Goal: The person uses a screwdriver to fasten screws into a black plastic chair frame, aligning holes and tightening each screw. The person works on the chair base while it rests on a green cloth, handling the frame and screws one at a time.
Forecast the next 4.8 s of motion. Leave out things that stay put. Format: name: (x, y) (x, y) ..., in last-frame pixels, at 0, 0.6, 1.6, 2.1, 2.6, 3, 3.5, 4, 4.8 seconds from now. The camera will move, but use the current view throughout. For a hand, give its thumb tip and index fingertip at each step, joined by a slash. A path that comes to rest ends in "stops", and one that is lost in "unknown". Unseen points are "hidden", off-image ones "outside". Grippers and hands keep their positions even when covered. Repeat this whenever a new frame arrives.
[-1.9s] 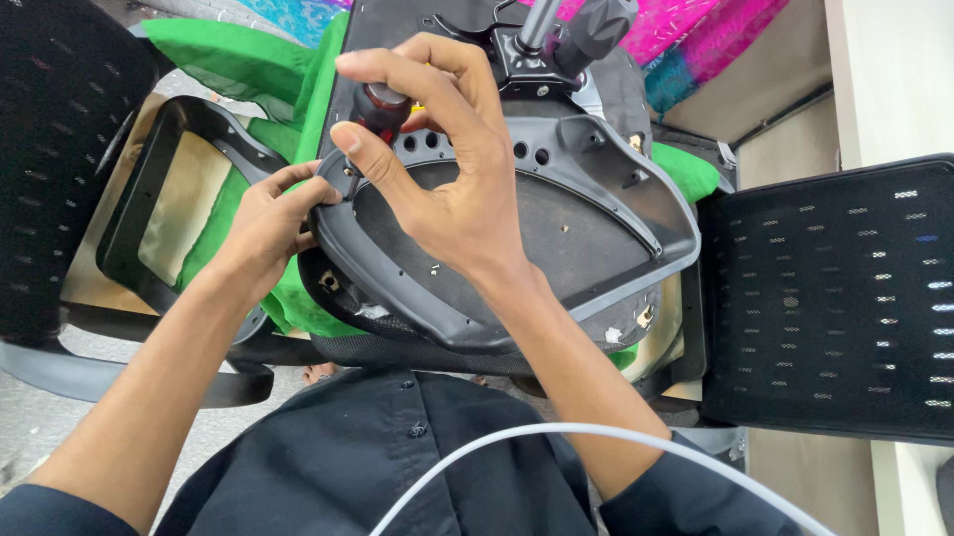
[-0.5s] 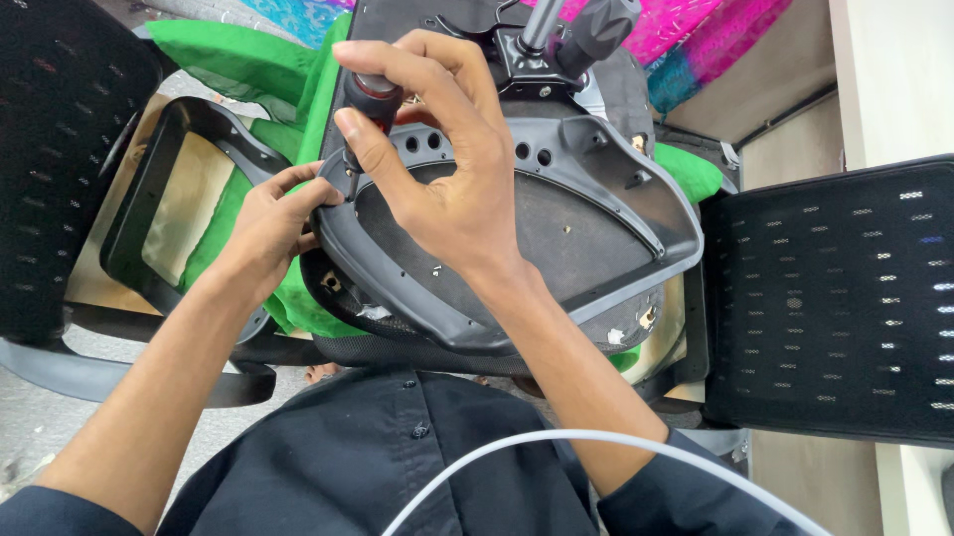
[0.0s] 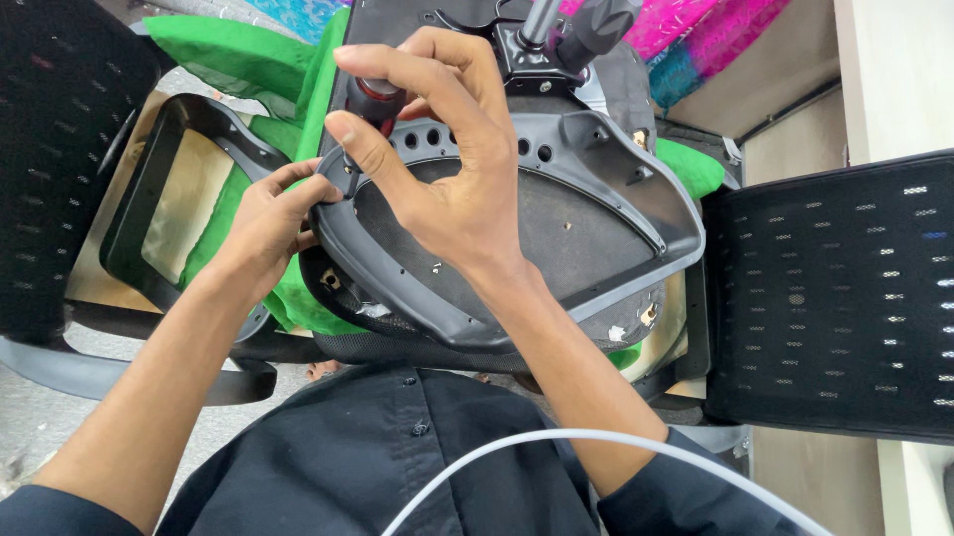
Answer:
red and black screwdriver: (371, 110) (386, 104) (384, 103) (374, 112) (391, 113) (395, 109) (396, 110) (392, 110) (418, 125)
black plastic armrest frame: (550, 170) (550, 169) (549, 171) (550, 171) (550, 169) (549, 168) (550, 168) (548, 168) (579, 167)
right hand: (344, 123)/(354, 72) (368, 125)/(389, 66) (384, 117)/(387, 61) (349, 125)/(365, 75) (368, 134)/(389, 71) (394, 125)/(399, 60) (369, 120)/(383, 63) (378, 127)/(391, 62) (430, 120)/(461, 58)

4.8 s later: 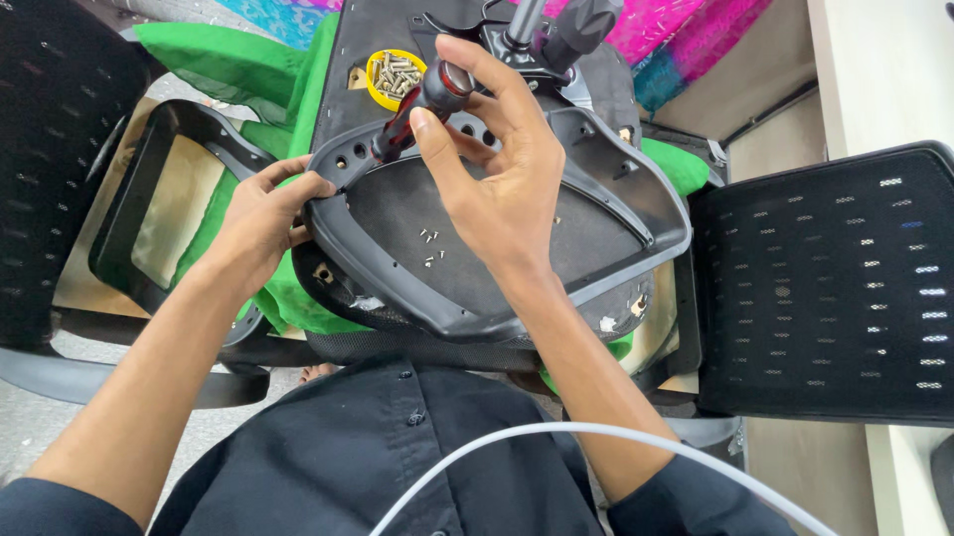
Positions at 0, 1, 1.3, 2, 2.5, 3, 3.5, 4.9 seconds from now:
red and black screwdriver: (405, 125) (509, 198) (509, 198) (511, 198) (508, 196) (502, 191) (450, 144) (381, 135)
black plastic armrest frame: (566, 167) (544, 157) (545, 157) (545, 156) (544, 156) (541, 156) (532, 153) (554, 157)
left hand: (325, 189)/(326, 165) (350, 201)/(347, 191) (344, 197)/(334, 196) (349, 202)/(342, 191) (348, 187)/(324, 129) (338, 204)/(339, 188) (343, 209)/(337, 194) (341, 211)/(338, 198)
right hand: (417, 120)/(446, 59) (546, 192)/(584, 158) (544, 194)/(581, 160) (543, 195)/(580, 163) (541, 195)/(580, 160) (537, 191)/(579, 154) (466, 138)/(515, 86) (379, 151)/(404, 83)

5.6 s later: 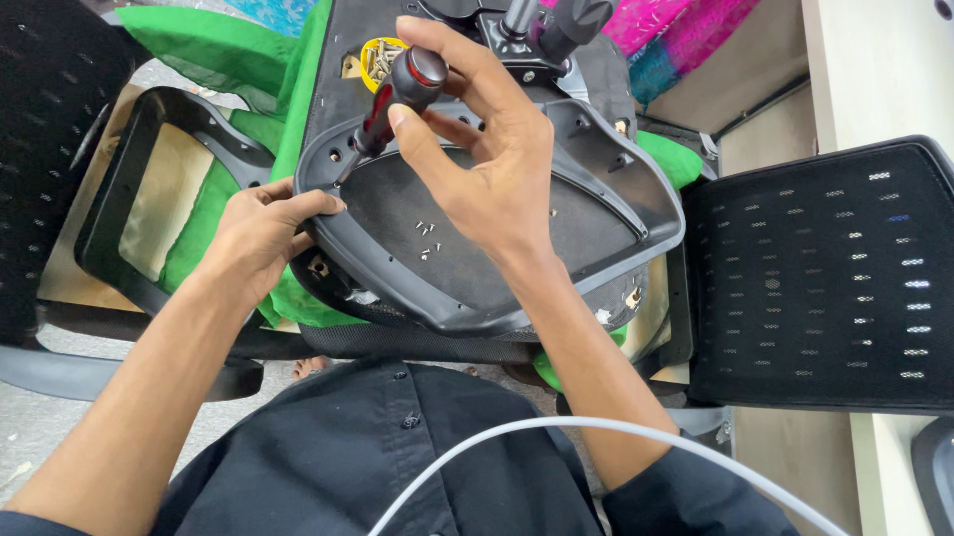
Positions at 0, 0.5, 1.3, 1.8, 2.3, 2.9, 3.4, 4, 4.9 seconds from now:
red and black screwdriver: (388, 113) (406, 115) (420, 127) (420, 119) (430, 136) (439, 149) (445, 156) (447, 163) (502, 212)
left hand: (335, 206)/(334, 191) (334, 205)/(333, 190) (334, 207)/(332, 192) (333, 207)/(331, 192) (333, 208)/(332, 194) (334, 208)/(291, 159) (341, 197)/(330, 174) (334, 204)/(320, 205) (293, 205)/(310, 179)
right hand: (399, 116)/(415, 43) (427, 108)/(441, 38) (450, 132)/(469, 37) (415, 136)/(474, 16) (423, 137)/(457, 59) (462, 163)/(475, 70) (462, 168)/(481, 82) (459, 171)/(485, 94) (521, 219)/(559, 173)

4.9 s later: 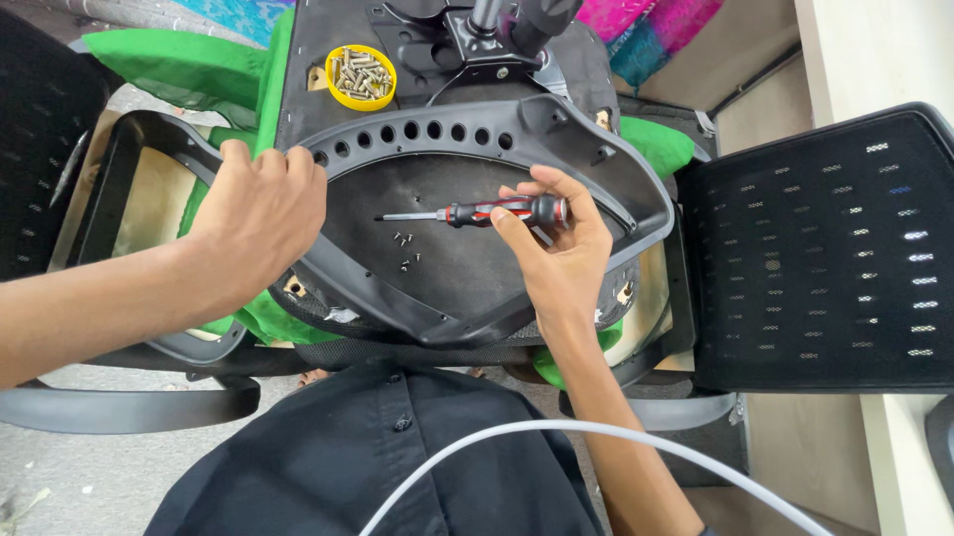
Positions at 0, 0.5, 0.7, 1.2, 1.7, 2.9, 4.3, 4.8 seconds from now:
red and black screwdriver: (477, 214) (477, 217) (478, 218) (479, 216) (481, 216) (528, 186) (624, 296) (588, 339)
left hand: (269, 219)/(285, 193) (293, 246)/(290, 205) (301, 246)/(294, 208) (306, 231)/(308, 212) (316, 223)/(316, 205) (396, 233)/(393, 229) (315, 207)/(305, 208) (320, 212)/(317, 209)
right hand: (497, 220)/(532, 171) (498, 225)/(532, 178) (498, 223)/(532, 179) (499, 222)/(533, 177) (499, 222)/(535, 177) (559, 194)/(593, 173) (669, 244)/(640, 246) (592, 250)/(569, 275)

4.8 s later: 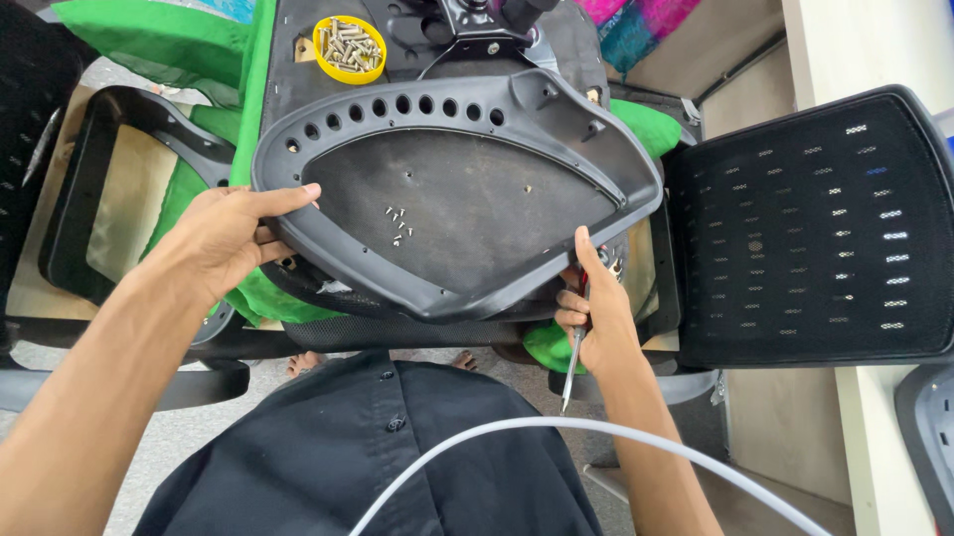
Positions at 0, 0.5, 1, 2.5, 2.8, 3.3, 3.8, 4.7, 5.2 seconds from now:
red and black screwdriver: (581, 320) (548, 317) (522, 273) (297, 321) (283, 323) (257, 243) (263, 279) (395, 272) (524, 269)
black plastic armrest frame: (507, 131) (494, 95) (388, 73) outside outside outside outside (80, 170) outside
black plastic armrest frame: (142, 112) (142, 112) (142, 112) (242, 178) (236, 184) (202, 149) (185, 153) (240, 133) (284, 86)
left hand: (308, 194)/(305, 191) (286, 235)/(286, 225) (196, 306)/(215, 295) outside outside outside/(3, 320) (31, 317)/(53, 318) (136, 320)/(156, 321) (147, 214)/(205, 234)
right hand: (586, 230)/(562, 257) (576, 235)/(547, 240) (498, 219)/(488, 184) (270, 295)/(281, 309) (241, 306)/(263, 314) (208, 254)/(248, 249) (208, 296)/(254, 303) (337, 313)/(390, 283) (471, 277)/(483, 258)

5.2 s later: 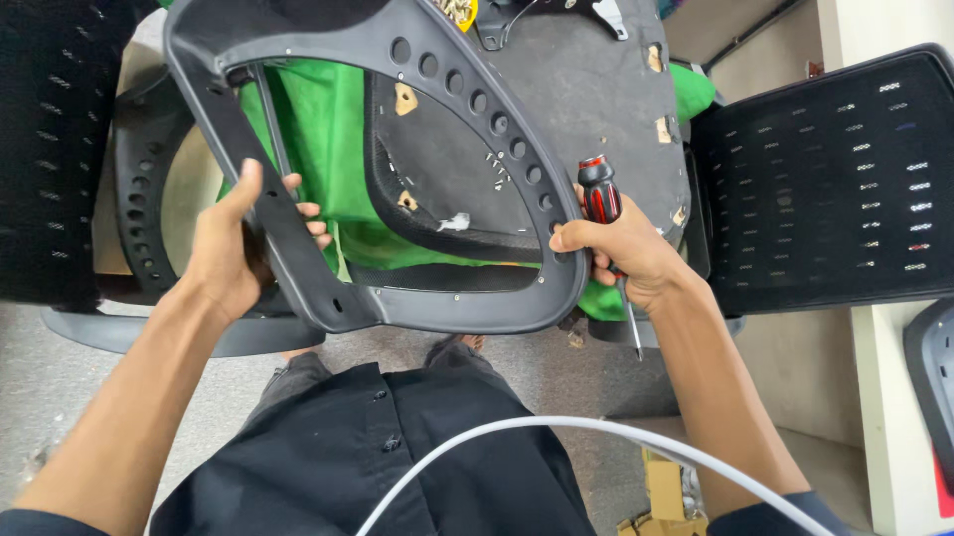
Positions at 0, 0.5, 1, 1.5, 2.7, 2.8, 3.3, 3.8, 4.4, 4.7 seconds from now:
red and black screwdriver: (610, 231) (626, 147) (578, 88) (584, 102) (602, 175) (600, 174) (584, 191) (605, 209) (586, 218) (594, 230)
black plastic armrest frame: (385, 48) (390, 28) (341, 20) (376, 23) (389, 54) stops
left hand: (259, 170)/(297, 191) (310, 178)/(315, 201) (282, 145)/(268, 207) (333, 147)/(315, 236) (519, 266)/(511, 225) (518, 268)/(511, 227) (524, 289)/(514, 232) stops
right hand: (559, 237)/(568, 220) (591, 155)/(600, 152) (542, 98)/(533, 86) (561, 95)/(571, 82) (584, 192)/(587, 160) (585, 194)/(583, 164) (634, 152)/(584, 191) (648, 194)/(602, 233) (608, 203)/(576, 207) (608, 218)/(575, 246)

